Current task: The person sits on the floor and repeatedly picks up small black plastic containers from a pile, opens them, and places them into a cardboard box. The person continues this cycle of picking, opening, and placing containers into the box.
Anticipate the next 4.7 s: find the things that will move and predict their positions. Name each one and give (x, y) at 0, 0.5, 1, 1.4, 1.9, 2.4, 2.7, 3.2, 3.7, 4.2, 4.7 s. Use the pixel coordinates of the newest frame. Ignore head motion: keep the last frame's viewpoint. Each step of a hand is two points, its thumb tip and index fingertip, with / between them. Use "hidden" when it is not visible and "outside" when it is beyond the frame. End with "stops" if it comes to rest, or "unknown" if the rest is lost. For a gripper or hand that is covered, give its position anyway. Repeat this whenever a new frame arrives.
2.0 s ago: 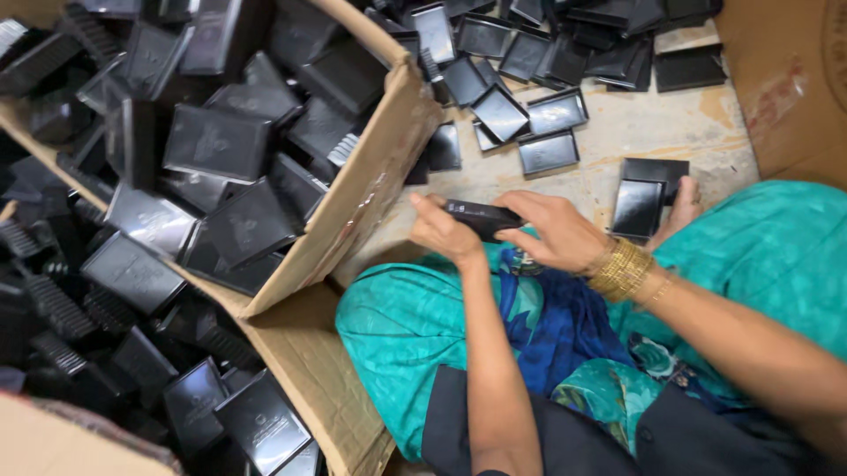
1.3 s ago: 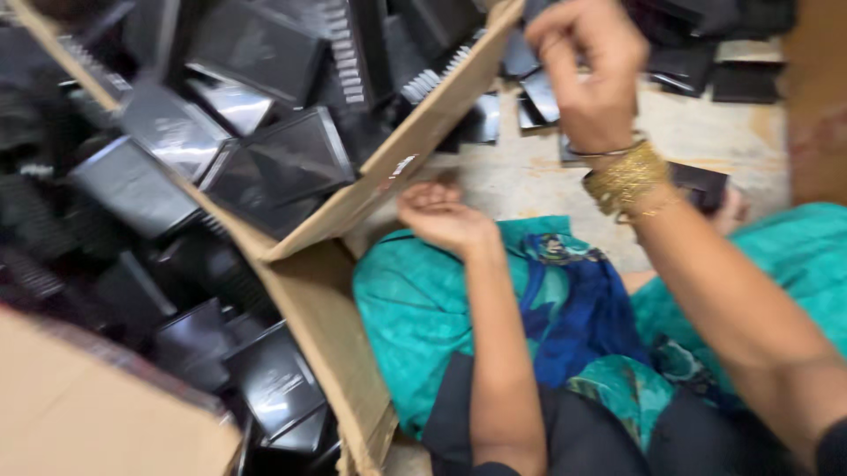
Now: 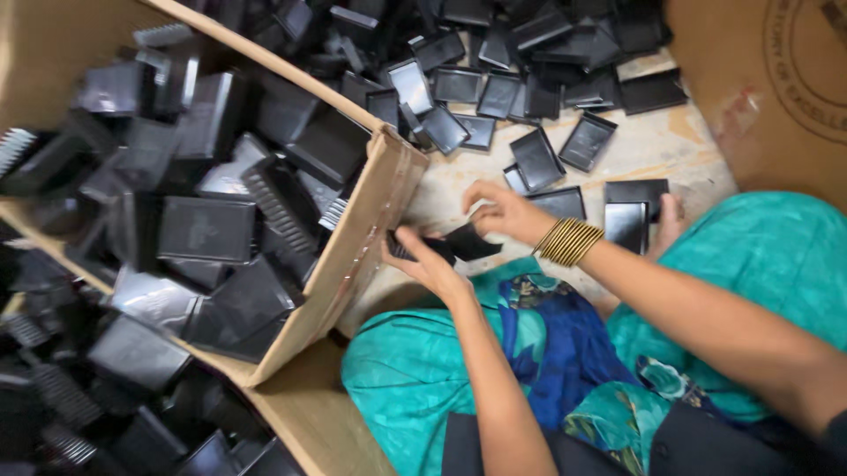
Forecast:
black ribbed case half: (417, 247) (426, 238) (465, 226) (464, 225) (458, 227) (461, 244) (460, 263) (194, 101) hidden hidden hidden
black plastic case lid: (472, 242) (496, 254) (470, 221) (469, 220) (464, 223) (461, 247) (460, 263) (194, 101) hidden hidden hidden
black embossed plastic case: (559, 205) (559, 205) (559, 205) (559, 205) (559, 205) (559, 205) (559, 205) (559, 205) (559, 205) (506, 214) (492, 194)
left hand: (399, 233)/(385, 231) (392, 241)/(399, 218) (439, 208)/(443, 187) (433, 211)/(441, 186) (432, 217)/(436, 188) (398, 237)/(430, 231) (392, 253)/(440, 259) (380, 258)/(395, 257) (409, 243)/(422, 241) (440, 229)/(430, 226) (423, 229)/(436, 208)
right hand: (471, 227)/(462, 212) (509, 262)/(481, 244) (472, 235)/(460, 185) (466, 239)/(458, 185) (464, 246)/(453, 187) (480, 259)/(456, 215) (484, 280)/(474, 252) (325, 153)/(293, 89) (577, 224)/(573, 210) (498, 230)/(488, 225) (515, 125)/(518, 106)

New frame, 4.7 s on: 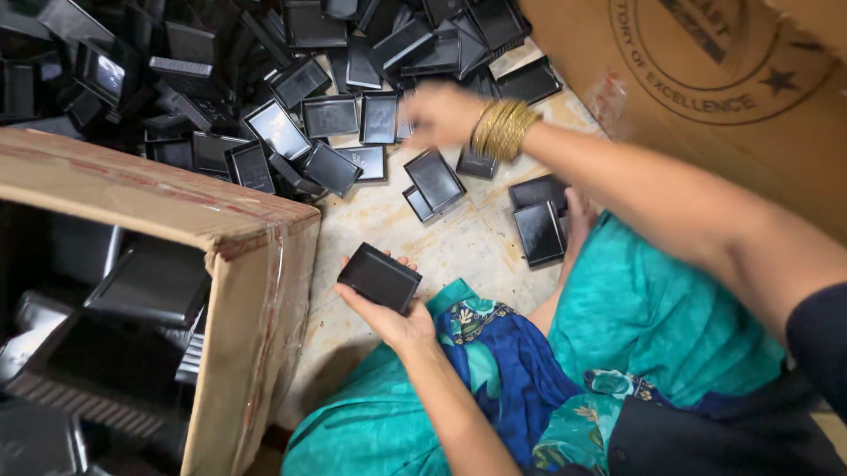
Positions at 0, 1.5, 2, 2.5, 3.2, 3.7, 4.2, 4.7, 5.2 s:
black embossed plastic case: (380, 278) (389, 276) (381, 276) (381, 278) (395, 312) outside (26, 237) stops
black plastic case lid: hidden hidden (381, 242) (383, 267) (395, 311) outside hidden hidden hidden
black plastic case half: (539, 233) (539, 233) (539, 233) (539, 233) (539, 233) (536, 241) (533, 249) (493, 274) (493, 274)
left hand: (336, 288)/(346, 256) (342, 271)/(369, 238) (341, 276)/(354, 239) (334, 285)/(341, 239) (314, 325)/(368, 318) (295, 351)/(315, 319) (318, 311)/(332, 300) (336, 294)/(354, 286) (353, 302)/(387, 267)
right hand: (402, 149)/(400, 127) (425, 202)/(417, 173) (408, 279)/(414, 247) (414, 305)/(381, 248) (421, 329)/(402, 302) (167, 321)/(135, 274) (506, 245)/(505, 193) (415, 144)/(396, 125) (426, 140)/(421, 117)

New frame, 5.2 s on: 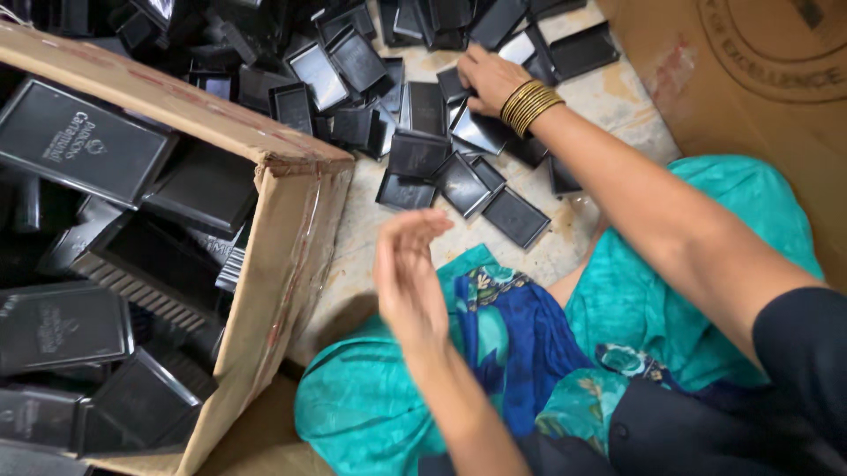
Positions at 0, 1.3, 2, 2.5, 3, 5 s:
black plastic case: hidden hidden (467, 126) (431, 199) (429, 212) hidden
left hand: (379, 247)/(414, 219) outside outside (406, 214)/(408, 189) (383, 224)/(402, 185) (305, 302)/(326, 287)
right hand: (463, 102)/(461, 77) (462, 101)/(476, 81) (465, 167)/(473, 136) (439, 221)/(450, 199) (450, 210)/(441, 167) unknown

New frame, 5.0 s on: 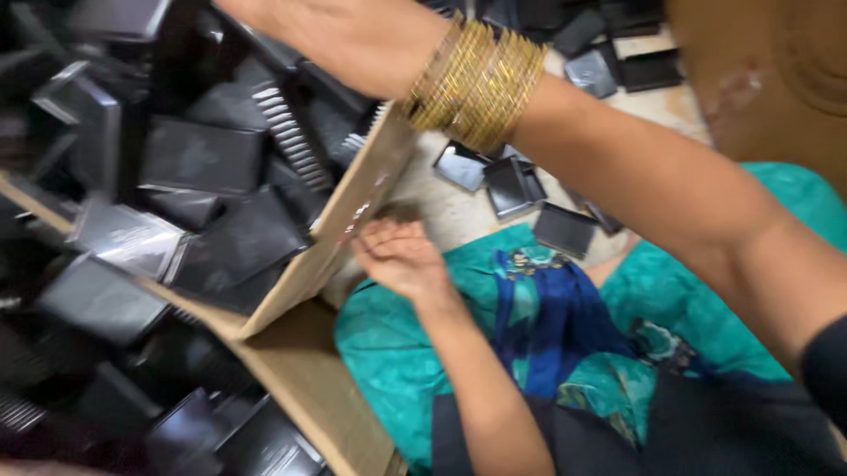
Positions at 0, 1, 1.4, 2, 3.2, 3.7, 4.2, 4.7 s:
black plastic case half: hidden (452, 200) (444, 203) (453, 196) (468, 221) hidden hidden hidden
black plastic case lid: hidden hidden (515, 153) (470, 144) (468, 221) hidden hidden hidden
black plastic case half: hidden (511, 200) (511, 200) (511, 200) (511, 200) (511, 200) (476, 193) (435, 217)
left hand: (353, 240)/(376, 229) (419, 189)/(436, 177) (408, 194)/(423, 171) (425, 189)/(428, 163) (366, 238)/(417, 219) (330, 260)/(366, 235) (416, 192)/(406, 180) (393, 204)/(420, 191)

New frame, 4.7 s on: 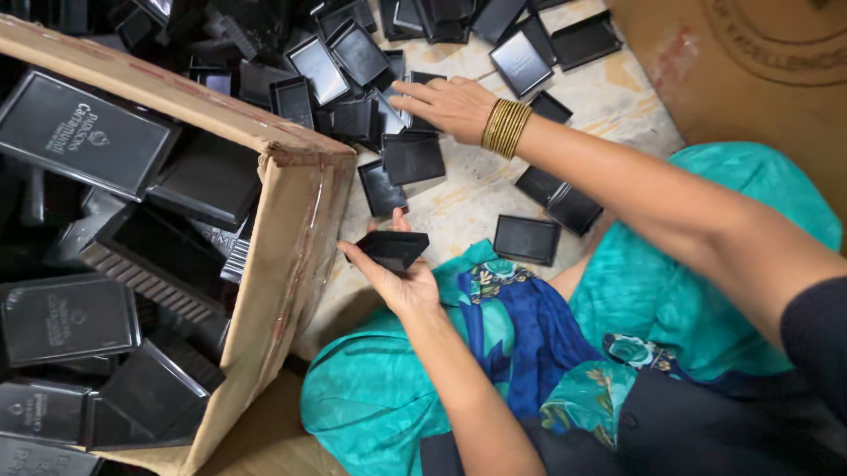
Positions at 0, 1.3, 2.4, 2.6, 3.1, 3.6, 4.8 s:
black plastic case half: (390, 249) (408, 231) outside hidden hidden hidden hidden
black plastic case half: (527, 239) (527, 239) (527, 239) (527, 239) (475, 230) (424, 220) (423, 226)
left hand: (342, 247)/(370, 221) (369, 233)/(357, 192) (341, 254)/(371, 236) (342, 264)/(368, 251) (358, 233)/(376, 224) (383, 210)/(413, 179) (382, 211)/(399, 180)
right hand: (433, 115)/(387, 99) (413, 242)/(390, 181) outside outside (491, 231)/(467, 201) (437, 122)/(416, 92) (439, 241)/(439, 190)

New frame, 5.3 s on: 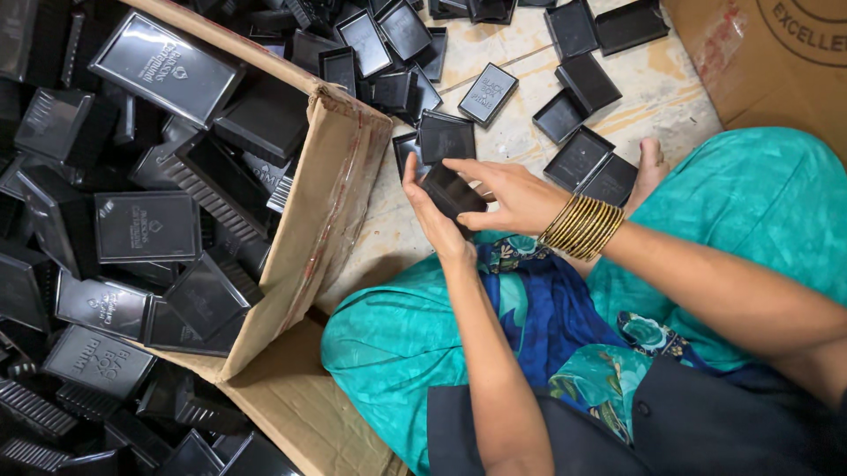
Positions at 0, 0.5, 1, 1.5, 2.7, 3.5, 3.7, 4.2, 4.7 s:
black plastic case half: (453, 198) (446, 232) (434, 330) hidden hidden hidden hidden hidden hidden
black plastic case lid: (455, 193) (448, 231) (438, 326) hidden hidden hidden hidden hidden hidden
black plastic case half: (577, 157) (577, 157) (577, 157) (577, 157) (416, 195) (402, 200) (409, 198) (430, 189) (429, 189)
black plastic case lid: (446, 138) (446, 138) (446, 138) (446, 138) (444, 144) (482, 143) (467, 140) (434, 177) (432, 183)
left hand: (404, 190)/(413, 156) (377, 217)/(415, 222) (379, 210)/(405, 185) (377, 220)/(387, 217) (415, 191)/(404, 173) (373, 201)/(371, 170) (375, 200)/(376, 166) (396, 187)/(399, 155) (396, 189)/(402, 154)
right hand: (466, 223)/(448, 158) (472, 245)/(460, 213) (441, 309)/(416, 295) (427, 312)/(422, 304) (446, 153)/(445, 118) (504, 198)/(486, 154) (478, 184)/(471, 137) (446, 205)/(446, 164) (440, 216)/(427, 151)

